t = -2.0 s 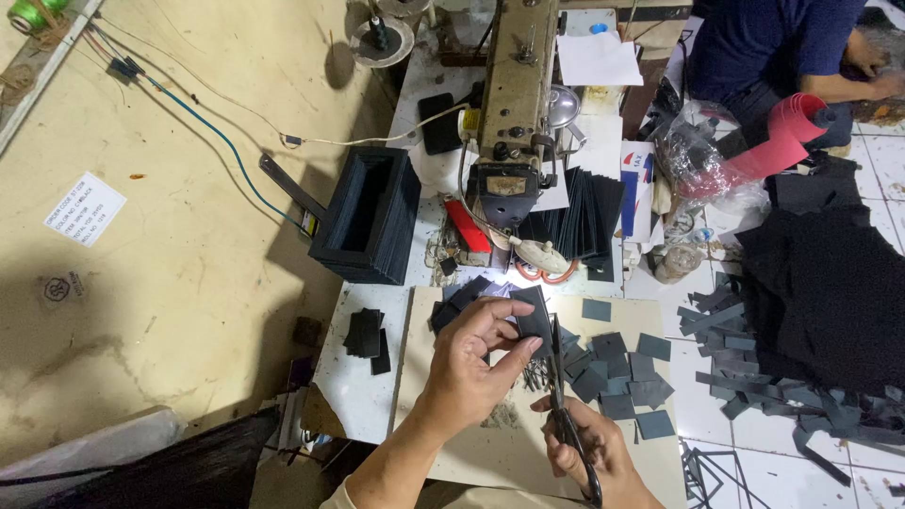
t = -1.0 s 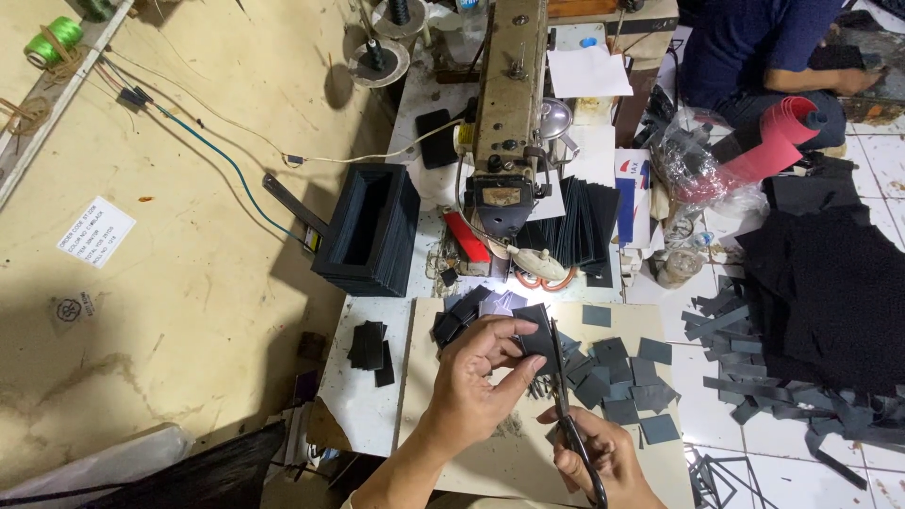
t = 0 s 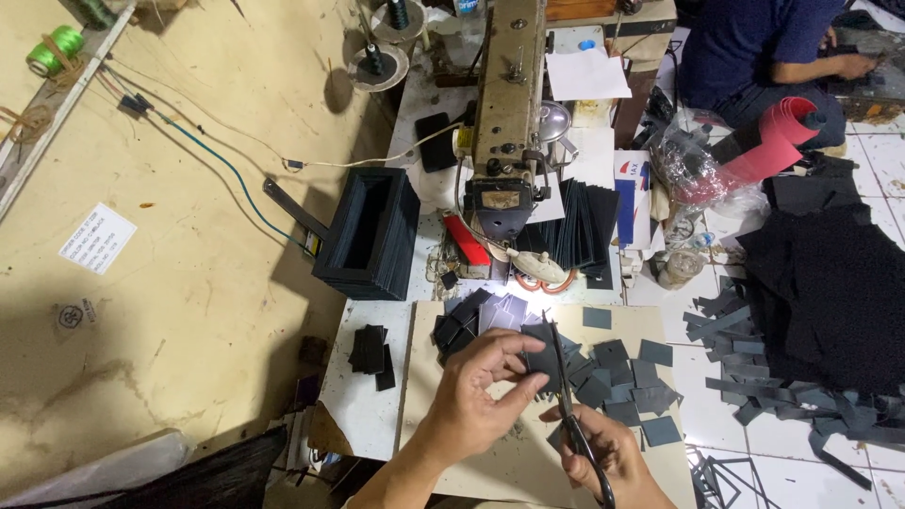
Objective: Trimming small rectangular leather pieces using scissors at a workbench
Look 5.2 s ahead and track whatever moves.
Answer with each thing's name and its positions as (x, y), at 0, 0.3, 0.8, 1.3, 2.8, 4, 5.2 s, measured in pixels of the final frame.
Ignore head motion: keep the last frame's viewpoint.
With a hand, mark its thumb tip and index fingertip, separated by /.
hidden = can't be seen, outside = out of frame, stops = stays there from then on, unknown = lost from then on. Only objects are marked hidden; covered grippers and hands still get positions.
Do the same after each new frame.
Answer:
black-handled scissors: (567, 407) (569, 407) (569, 404) (604, 391) (557, 425) (560, 421) (566, 416)
small black leather rectangle: (540, 355) (546, 361) (550, 365) (544, 388) (523, 335) (526, 336) (537, 349)
left hand: (543, 385)/(540, 350) (547, 387)/(547, 353) (547, 392)/(549, 356) (539, 402)/(546, 363) (528, 365)/(523, 325) (533, 369)/(524, 327) (542, 378)/(539, 338)
right hand: (567, 454)/(542, 420) (566, 448)/(543, 423) (567, 448)/(543, 413) (587, 433)/(578, 393) (557, 468)/(528, 420) (553, 461)/(537, 433) (560, 461)/(543, 436)

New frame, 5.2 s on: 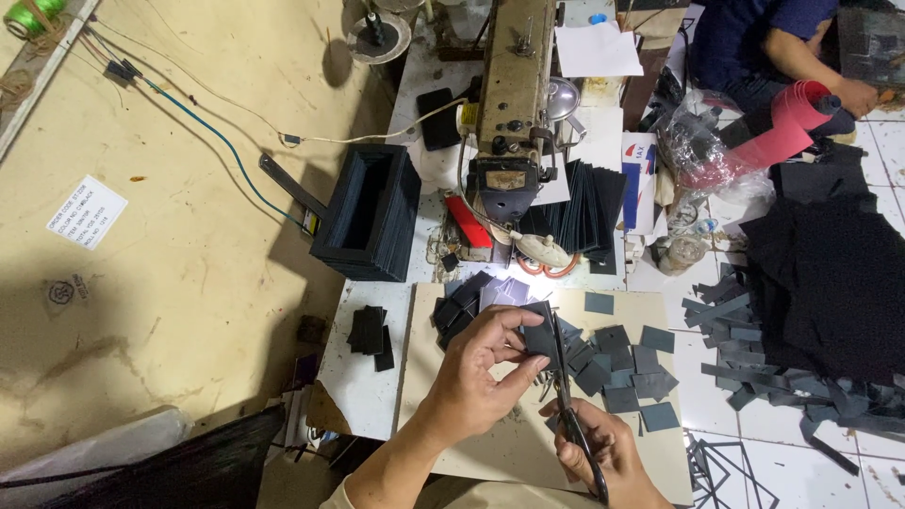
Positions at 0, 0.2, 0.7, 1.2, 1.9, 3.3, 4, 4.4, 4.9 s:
black-handled scissors: (564, 400) (565, 401) (569, 401) (570, 403) (576, 404) (581, 382) (582, 385) (565, 395) (548, 400)
small black leather rectangle: (537, 332) (540, 335) (547, 351) (551, 353) (561, 361) (382, 324) hidden hidden hidden
left hand: (542, 362)/(540, 322) (544, 367)/(540, 323) (546, 381)/(546, 339) (548, 381)/(551, 342) (558, 390)/(561, 349) (356, 320)/(349, 306) (508, 322)/(498, 291) (509, 318)/(488, 282) (517, 338)/(507, 307)
right hand: (557, 444)/(540, 419) (554, 443)/(541, 419) (568, 452)/(542, 403) (558, 447)/(546, 420) (564, 445)/(549, 420) (568, 412)/(563, 398) (568, 419)/(562, 400) (567, 435)/(536, 402) (548, 439)/(523, 395)

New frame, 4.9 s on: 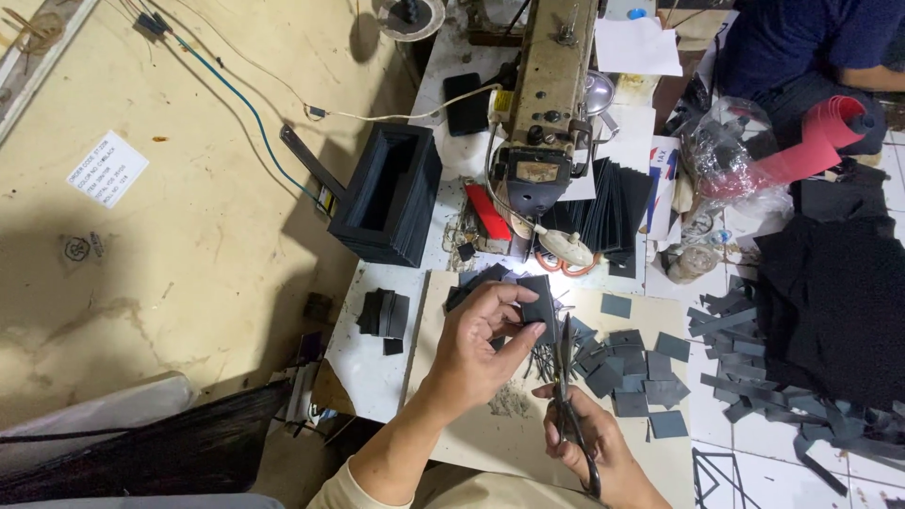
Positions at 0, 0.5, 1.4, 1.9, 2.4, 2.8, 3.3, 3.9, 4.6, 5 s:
black-handled scissors: (563, 399) (565, 399) (569, 400) (570, 399) (570, 399) (574, 396) (573, 397) (575, 397) (582, 400) (628, 363)
small black leather rectangle: (536, 307) (543, 310) (546, 312) (551, 324) (551, 325) (555, 330) (556, 335) (561, 347) (571, 359) (555, 386)
left hand: (541, 335)/(534, 302) (548, 341)/(541, 305) (551, 342)/(544, 307) (556, 352)/(551, 319) (557, 356)/(552, 321) (559, 359)/(554, 323) (560, 363)/(557, 330) (561, 371)/(560, 339) (570, 384)/(569, 349) (564, 397)/(568, 348)
right hand: (562, 439)/(535, 392) (560, 444)/(535, 390) (555, 437)/(544, 411) (560, 435)/(544, 404) (558, 440)/(546, 409) (563, 433)/(546, 399) (564, 439)/(545, 407) (560, 441)/(550, 417) (566, 442)/(554, 418) (587, 398)/(595, 360)

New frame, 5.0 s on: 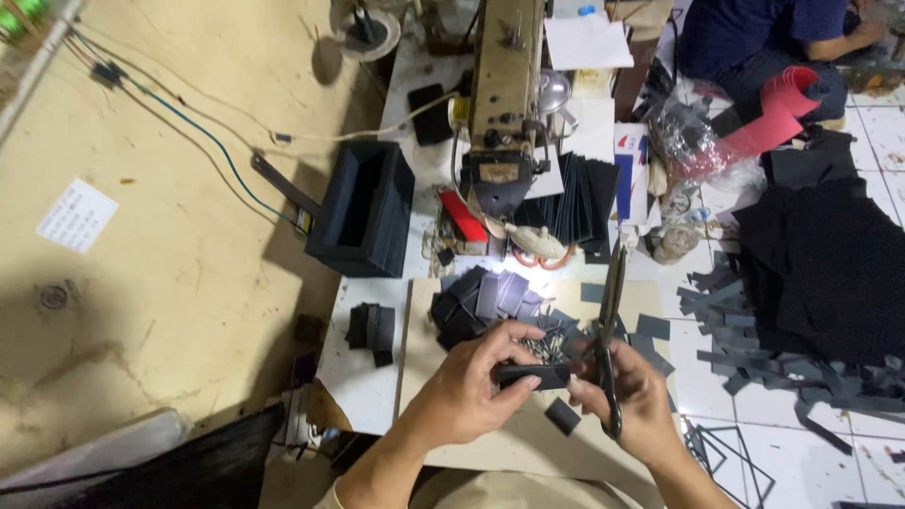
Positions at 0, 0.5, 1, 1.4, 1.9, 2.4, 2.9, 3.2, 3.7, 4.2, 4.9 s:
black-handled scissors: (605, 346) (594, 339) (555, 394) (553, 393) (552, 392) (550, 393) (553, 392) (553, 392) (557, 391) stops
small black leather rectangle: (534, 376) (533, 331) (512, 304) (518, 307) (519, 308) (518, 311) (520, 311) (522, 310) (527, 317) (531, 321) (535, 328)
left hand: (540, 385)/(541, 337) (527, 345)/(494, 306) (517, 335)/(507, 301) (523, 338)/(515, 304) (524, 339)/(516, 306) (524, 339)/(516, 307) (526, 343)/(516, 309) (529, 343)/(518, 309) (534, 348)/(526, 316) (537, 351)/(528, 319) (540, 356)/(534, 323)
right hand: (569, 385)/(575, 347) (552, 371)/(561, 355) (558, 429)/(528, 395) (553, 434)/(527, 390) (550, 433)/(526, 392) (552, 433)/(526, 391) (546, 429)/(530, 402) (544, 434)/(531, 409) (547, 429)/(532, 401) (546, 434)/(537, 407) (554, 433)/(536, 402)

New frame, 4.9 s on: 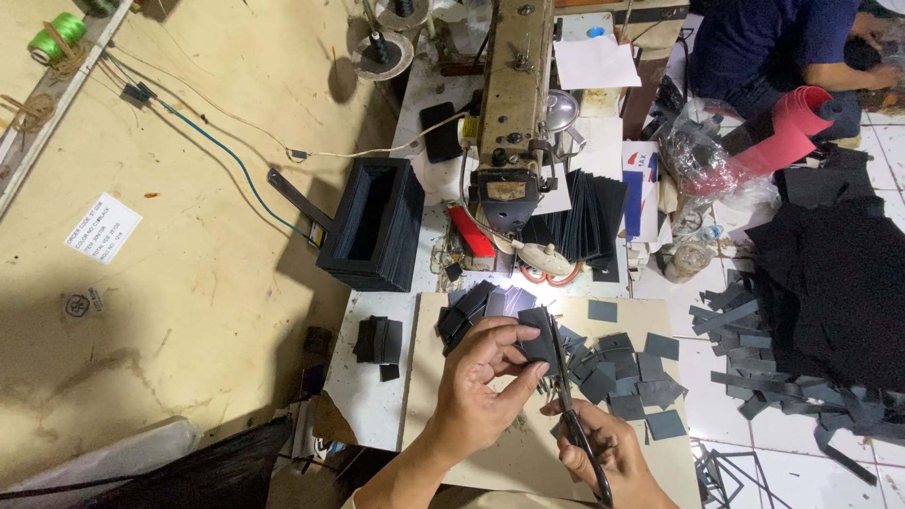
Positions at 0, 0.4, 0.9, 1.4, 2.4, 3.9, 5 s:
black-handled scissors: (566, 403) (566, 403) (568, 402) (569, 399) (586, 396) (553, 397) (599, 387)
small black leather rectangle: (537, 339) (540, 340) (543, 345) (546, 353) (538, 353) (393, 335) (393, 335)
left hand: (542, 368)/(536, 335) (545, 371)/(538, 336) (545, 374)/(541, 339) (548, 382)/(543, 348) (542, 386)/(525, 339) (446, 341)/(444, 322) (503, 303)/(499, 302)
right hand: (558, 446)/(540, 415) (555, 447)/(543, 420) (558, 443)/(541, 412) (569, 448)/(542, 404) (572, 433)/(563, 410) (541, 431)/(536, 411) (590, 420)/(579, 408)

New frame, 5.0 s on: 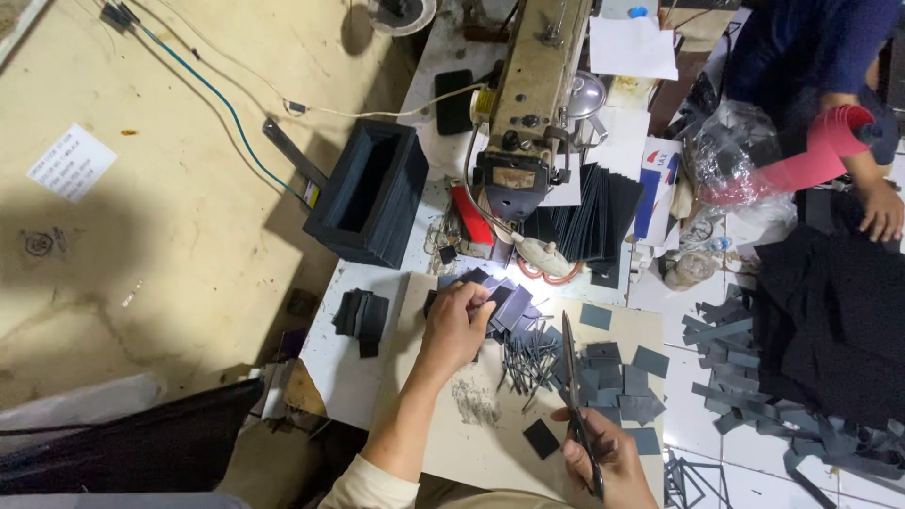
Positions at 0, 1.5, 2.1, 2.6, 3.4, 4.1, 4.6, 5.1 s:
black-handled scissors: (575, 404) (526, 417) (525, 414) (525, 414) (530, 417) (534, 413) (537, 415) (539, 419)
small black leather rectangle: (492, 300) (502, 326) (507, 330) (506, 331) (506, 327) (512, 338) (512, 344) (517, 355)
left hand: (491, 304)/(487, 302) (504, 357)/(503, 326) (510, 360)/(507, 327) (509, 361)/(506, 327) (510, 357)/(507, 326) (517, 370)/(514, 337) (514, 374)/(513, 340) (518, 381)/(519, 347)
right hand: (562, 437)/(552, 420) (521, 460)/(505, 414) (518, 458)/(501, 411) (517, 453)/(503, 410) (514, 449)/(507, 425) (520, 449)/(511, 421) (523, 454)/(514, 421) (522, 451)/(515, 428)

